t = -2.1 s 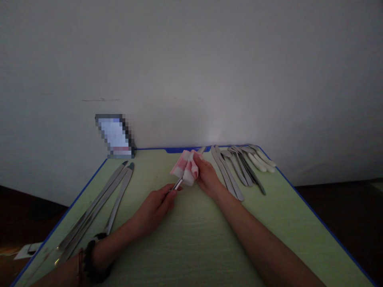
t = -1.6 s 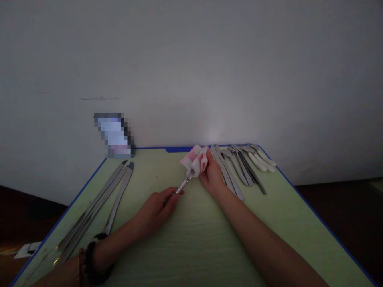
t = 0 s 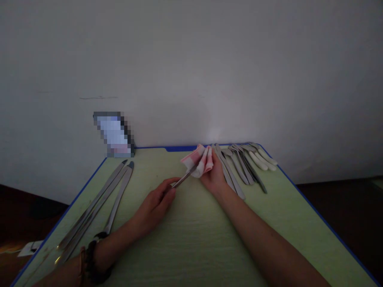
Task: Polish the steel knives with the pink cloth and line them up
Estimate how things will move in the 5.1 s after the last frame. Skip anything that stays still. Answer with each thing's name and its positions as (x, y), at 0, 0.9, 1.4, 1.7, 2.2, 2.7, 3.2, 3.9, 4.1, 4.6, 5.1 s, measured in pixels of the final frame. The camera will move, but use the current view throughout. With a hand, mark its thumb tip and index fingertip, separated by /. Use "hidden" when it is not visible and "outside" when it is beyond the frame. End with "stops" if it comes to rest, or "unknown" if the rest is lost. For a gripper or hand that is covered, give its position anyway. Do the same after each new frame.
steel table knife: (186, 176) (184, 174) (187, 180) (187, 179) (187, 179) (187, 181) (183, 180) (187, 170) (184, 165) (188, 161) (187, 161)
pink and white cloth: (198, 160) (188, 164) (195, 161) (193, 162) (195, 160) (199, 159) (191, 162) (185, 167) (175, 174) stops
left hand: (175, 189)/(180, 178) (174, 193)/(182, 176) (176, 195)/(184, 181) (176, 195)/(184, 181) (175, 194)/(182, 180) (174, 196)/(182, 183) (174, 193)/(178, 179) (178, 191)/(183, 195) (177, 190)/(178, 201) (176, 185)/(170, 202) (175, 183)/(171, 200)
right hand: (208, 145)/(202, 147) (197, 151)/(196, 163) (208, 146)/(202, 154) (204, 147)/(199, 155) (203, 147)/(201, 153) (210, 145)/(205, 151) (202, 148)/(198, 157) (195, 152)/(191, 165) (181, 161)/(180, 173) (181, 162)/(178, 170) (177, 164)/(176, 170)

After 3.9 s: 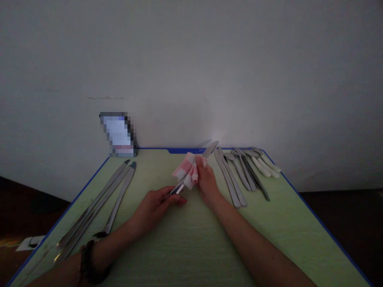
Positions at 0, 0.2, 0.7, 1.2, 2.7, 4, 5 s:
steel table knife: (189, 173) (187, 168) (191, 164) (190, 164) (186, 167) (186, 169) (185, 176)
pink and white cloth: (187, 170) (177, 177) (175, 176) (175, 177) (177, 180) (178, 178) (181, 175)
left hand: (180, 194)/(184, 198) (178, 193)/(178, 204) (178, 188)/(171, 205) (176, 186)/(172, 202) (180, 194)/(172, 206) (181, 199)/(169, 211) (178, 201)/(177, 213)
right hand: (198, 156)/(193, 169) (183, 164)/(182, 176) (183, 165)/(180, 172) (179, 167)/(178, 173) (183, 164)/(185, 180) (183, 163)/(186, 175) (188, 161)/(186, 173)

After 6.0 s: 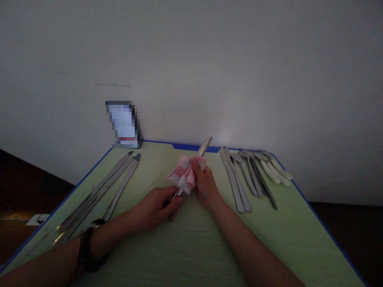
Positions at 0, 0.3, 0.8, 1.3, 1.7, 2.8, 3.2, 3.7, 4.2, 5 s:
pink and white cloth: (184, 173) (186, 172) (185, 172) (185, 173) (185, 172) (205, 162) (198, 165) (198, 165) (201, 160) (192, 163)
left hand: (182, 199)/(174, 210) (181, 201)/(174, 209) (181, 201)/(178, 207) (181, 203)/(178, 208) (180, 201)/(178, 208) (180, 196)/(186, 200) (181, 197)/(185, 201) (180, 197)/(185, 200) (178, 191)/(184, 190) (180, 195)/(185, 198)
right hand: (193, 158)/(189, 170) (197, 156)/(192, 166) (196, 157)/(190, 167) (195, 156)/(190, 167) (196, 156)/(191, 166) (223, 149)/(211, 159) (208, 150)/(203, 153) (208, 151)/(206, 153) (211, 154)/(210, 158) (203, 156)/(200, 154)

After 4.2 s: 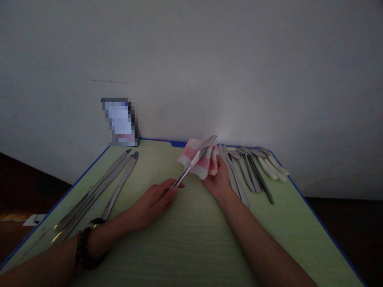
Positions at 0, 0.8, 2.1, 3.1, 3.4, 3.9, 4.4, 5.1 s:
steel table knife: (188, 170) (188, 174) (183, 174) (182, 177) stops
pink and white cloth: (199, 157) (191, 160) (185, 167) stops
left hand: (177, 188)/(183, 187) (178, 192)/(183, 195) (176, 195)/(183, 173) (177, 198)/(184, 176) (176, 198)/(185, 177) (175, 199)/(184, 172) (177, 200)/(185, 173) (176, 201)/(187, 180)
right hand: (209, 151)/(208, 155) (202, 152)/(199, 151) (190, 159)/(187, 156) stops

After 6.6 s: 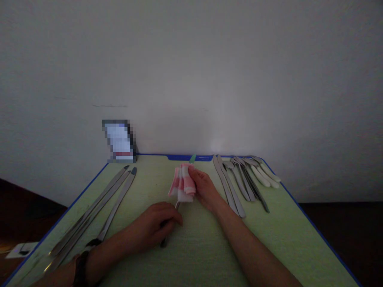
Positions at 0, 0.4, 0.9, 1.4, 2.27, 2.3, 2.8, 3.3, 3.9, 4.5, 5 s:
steel table knife: (181, 198) (184, 200) (185, 200) (184, 200) (182, 198) (182, 198) (185, 202) (190, 199) (187, 198) (189, 203) (190, 204)
pink and white cloth: (183, 182) (191, 177) (195, 177) (192, 177) (186, 182) (186, 182) (193, 178) (197, 177) (190, 180) (191, 179) (194, 178)
left hand: (173, 220)/(181, 226) (173, 223)/(180, 231) (173, 225)/(180, 233) (175, 224)/(180, 231) (178, 218)/(182, 223) (178, 217)/(182, 223) (175, 233)/(183, 227) (181, 236)/(190, 223) (177, 227)/(184, 222) (177, 247)/(181, 246) (172, 253)/(181, 253)
right hand: (190, 167)/(182, 173) (200, 160)/(192, 163) (205, 158)/(195, 163) (203, 159)/(194, 164) (192, 166)/(190, 171) (192, 166)/(190, 171) (199, 161)/(194, 163) (200, 160)/(195, 164) (196, 163)/(191, 167) (198, 161)/(192, 165) (199, 160)/(193, 164)

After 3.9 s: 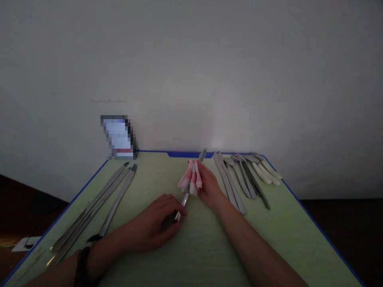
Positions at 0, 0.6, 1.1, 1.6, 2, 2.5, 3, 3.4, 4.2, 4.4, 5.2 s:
steel table knife: (187, 195) (190, 200) (191, 201) (195, 204) (189, 195) (195, 202) (189, 192) (186, 192) (189, 190) (186, 187) (183, 183)
pink and white cloth: (191, 177) (191, 176) (194, 174) (198, 173) (189, 179) (199, 173) (197, 173) (190, 178) (201, 170) stops
left hand: (178, 223)/(185, 218) (178, 243)/(182, 242) (172, 248)/(182, 248) (182, 258)/(187, 255) (182, 226)/(190, 223) (181, 265)/(180, 263) (182, 218)/(182, 220) (183, 218)/(182, 222) (180, 205)/(181, 193) (177, 197)/(180, 191) (171, 190)/(172, 186)
right hand: (197, 159)/(192, 163) (199, 157)/(193, 162) (200, 157)/(194, 161) (203, 155)/(197, 158) (194, 161)/(189, 168) (207, 155)/(202, 157) (203, 157)/(196, 159) (195, 160)/(190, 163) (210, 154)/(204, 157) (210, 154)/(203, 159) (213, 154)/(207, 154)

